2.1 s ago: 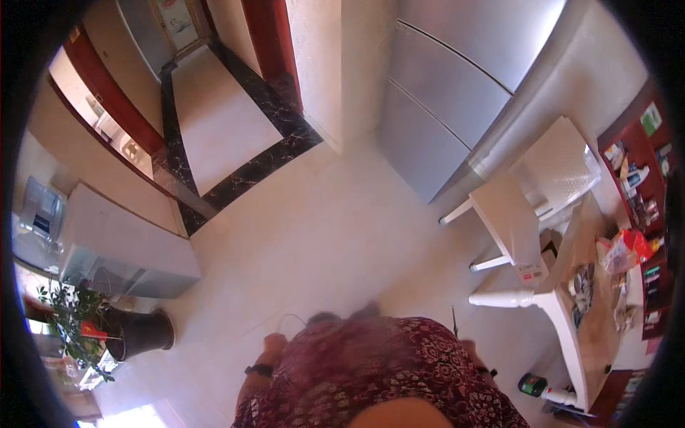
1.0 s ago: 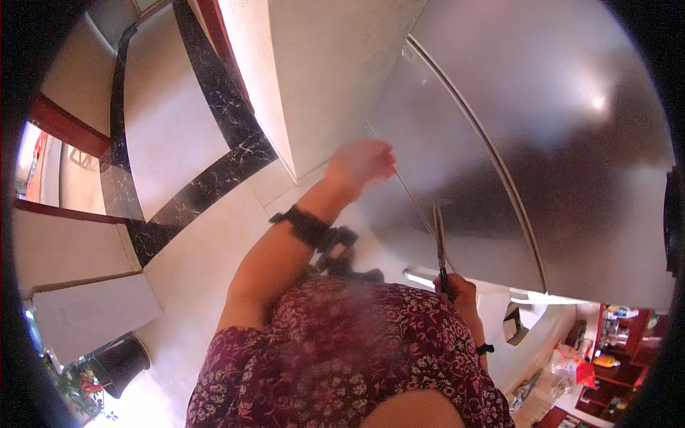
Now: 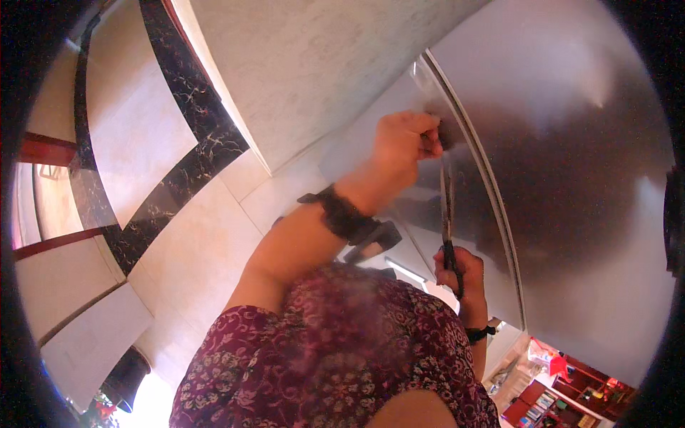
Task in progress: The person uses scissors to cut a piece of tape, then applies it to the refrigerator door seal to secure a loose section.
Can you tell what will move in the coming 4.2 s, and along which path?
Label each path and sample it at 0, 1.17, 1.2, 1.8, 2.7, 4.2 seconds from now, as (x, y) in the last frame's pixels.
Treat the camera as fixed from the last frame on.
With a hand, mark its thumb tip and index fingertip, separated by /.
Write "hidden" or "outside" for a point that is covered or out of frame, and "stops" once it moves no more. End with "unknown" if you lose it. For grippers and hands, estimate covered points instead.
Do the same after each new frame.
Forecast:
black-handled scissors: (447, 233) (480, 228) (481, 226) (495, 198) (484, 172) (487, 169)
piece of clear tape: (437, 124) (439, 122) (440, 121) (448, 132) (444, 135) (436, 124)
left hand: (435, 122)/(434, 129) (430, 130)/(436, 129) (429, 125)/(436, 127) (444, 132)/(442, 147) (440, 138)/(441, 147) (431, 152)/(431, 147)
right hand: (437, 274)/(440, 259) (477, 278)/(477, 266) (482, 274)/(481, 265) (515, 241)/(519, 253) (502, 209)/(526, 234) (503, 223)/(520, 233)

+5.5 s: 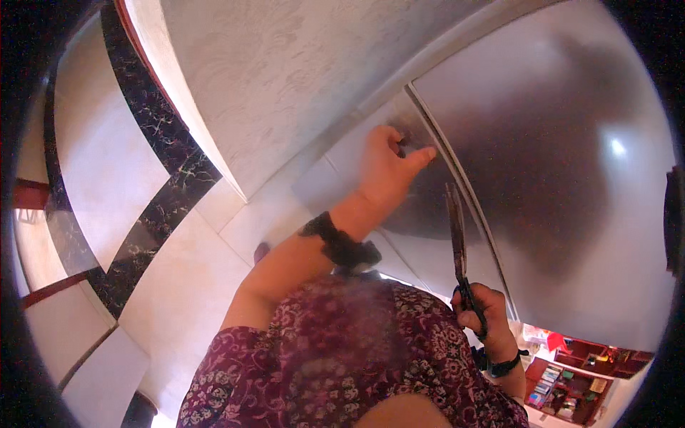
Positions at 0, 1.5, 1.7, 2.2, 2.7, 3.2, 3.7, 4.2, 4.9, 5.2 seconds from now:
black-handled scissors: (460, 265) (463, 272) (461, 274) (462, 278) (461, 281) (460, 279) (460, 277) stops
piece of clear tape: (405, 143) (395, 139) (393, 141) (364, 135) (397, 116) (398, 128) (386, 125) (399, 118) hidden hidden
left hand: (429, 155)/(399, 140) (402, 145)/(392, 150) (399, 149)/(397, 156) (358, 129)/(361, 127) (394, 124)/(394, 116) (390, 119)/(394, 120) (380, 124)/(383, 120) (392, 124)/(397, 117) (391, 129)/(398, 103) (394, 121)/(406, 102)

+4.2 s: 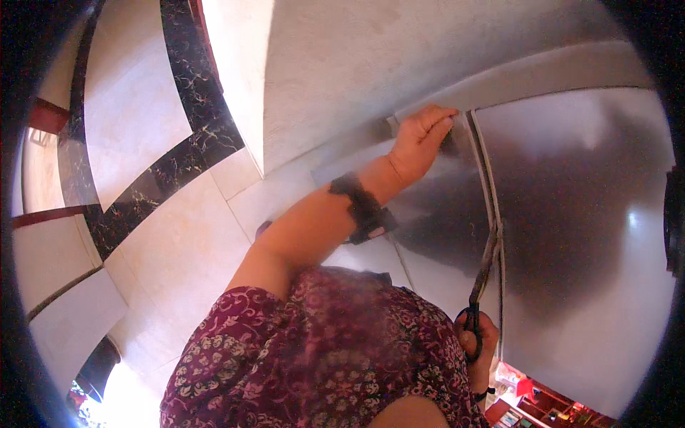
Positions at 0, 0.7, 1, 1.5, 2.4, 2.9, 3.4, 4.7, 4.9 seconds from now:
black-handled scissors: (477, 290) (479, 292) (480, 288) (476, 292) (470, 291) (473, 300) (469, 303) (464, 304) (449, 308)
left hand: (448, 122)/(454, 116) (445, 127)/(458, 103) (449, 120)/(465, 105) (443, 117)/(461, 102) (415, 132)/(417, 123) (433, 112)/(428, 102) (448, 126)/(434, 117) (429, 103)/(430, 115) (426, 102)/(429, 112)
right hand: (466, 324)/(461, 322) (460, 330)/(463, 325) (459, 329)/(463, 322) (459, 331)/(459, 322) (449, 329)/(453, 320) (470, 324)/(454, 329) (451, 338)/(451, 333) (463, 332)/(444, 334) (437, 339)/(427, 338)

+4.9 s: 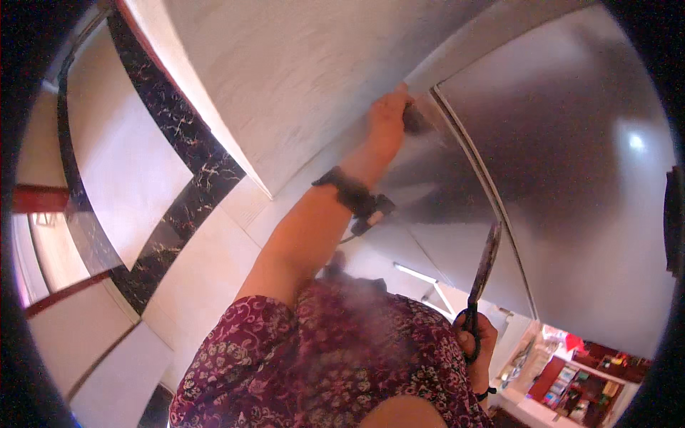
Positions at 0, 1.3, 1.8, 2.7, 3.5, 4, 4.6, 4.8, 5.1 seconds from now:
black-handled scissors: (475, 292) (339, 308) (258, 298) (130, 14) hidden hidden hidden hidden hidden
left hand: (413, 95)/(419, 103) (330, 304)/(344, 292) (256, 293)/(263, 296) outside/(137, 17) (120, 6)/(111, 23) (125, 5)/(113, 26) (124, 17)/(110, 30) (126, 16)/(112, 29) (130, 13)/(118, 25)
right hand: (468, 324)/(459, 324) (318, 340)/(336, 331) (271, 316)/(271, 302) (361, 208)/(353, 193) (474, 154)/(469, 142) (439, 103)/(432, 98) (476, 159)/(473, 146) (458, 140)/(457, 127) (415, 112)/(419, 108)

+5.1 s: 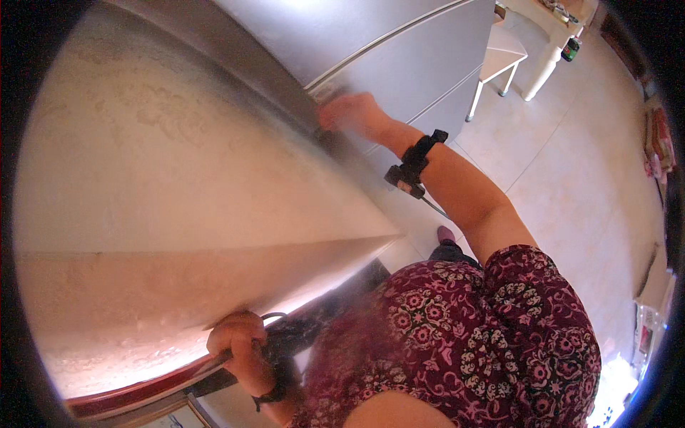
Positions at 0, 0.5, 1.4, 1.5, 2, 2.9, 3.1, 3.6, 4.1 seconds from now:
right hand: (332, 118)/(328, 115) (336, 101)/(331, 102) (324, 120)/(309, 106) (328, 120)/(312, 102) (330, 115)/(339, 113) (331, 90)/(348, 93) (336, 83)/(345, 92) (328, 105)/(345, 104) (366, 171)/(367, 167)

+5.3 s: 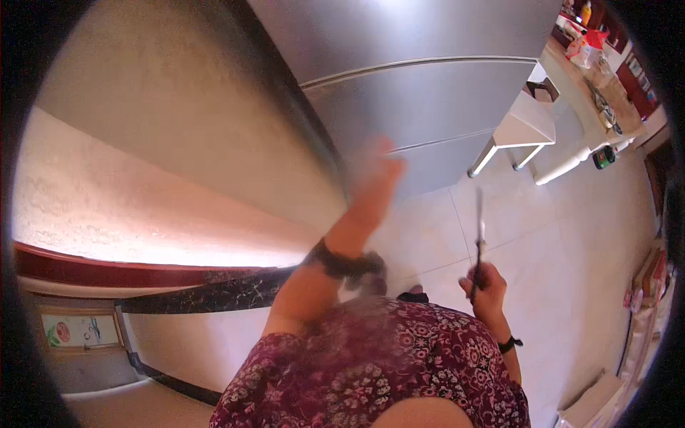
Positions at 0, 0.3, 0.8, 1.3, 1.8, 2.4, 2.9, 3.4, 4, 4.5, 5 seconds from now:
black-handled scissors: (478, 248) (509, 286) (505, 284) (505, 273) (501, 270) (504, 285) (577, 260) (602, 231) (635, 197) (631, 132) (621, 129)
left hand: (405, 170)/(398, 147) (324, 112)/(302, 101) (329, 114)/(308, 98) (348, 98)/(309, 96) (345, 106)/(321, 98) (270, 96)/(271, 96) (313, 206)/(309, 207) (510, 140)/(511, 141) (621, 128)/(624, 128) (623, 136)/(622, 125) (611, 129)/(611, 124)
right hand: (459, 279)/(468, 273) (487, 316)/(494, 314) (484, 316)/(488, 313) (488, 309)/(491, 303) (483, 303)/(489, 299) (485, 309)/(490, 308) (565, 281)/(567, 284) (593, 244)/(594, 247) (628, 198)/(629, 201) (625, 136)/(626, 137) (615, 133)/(617, 133)

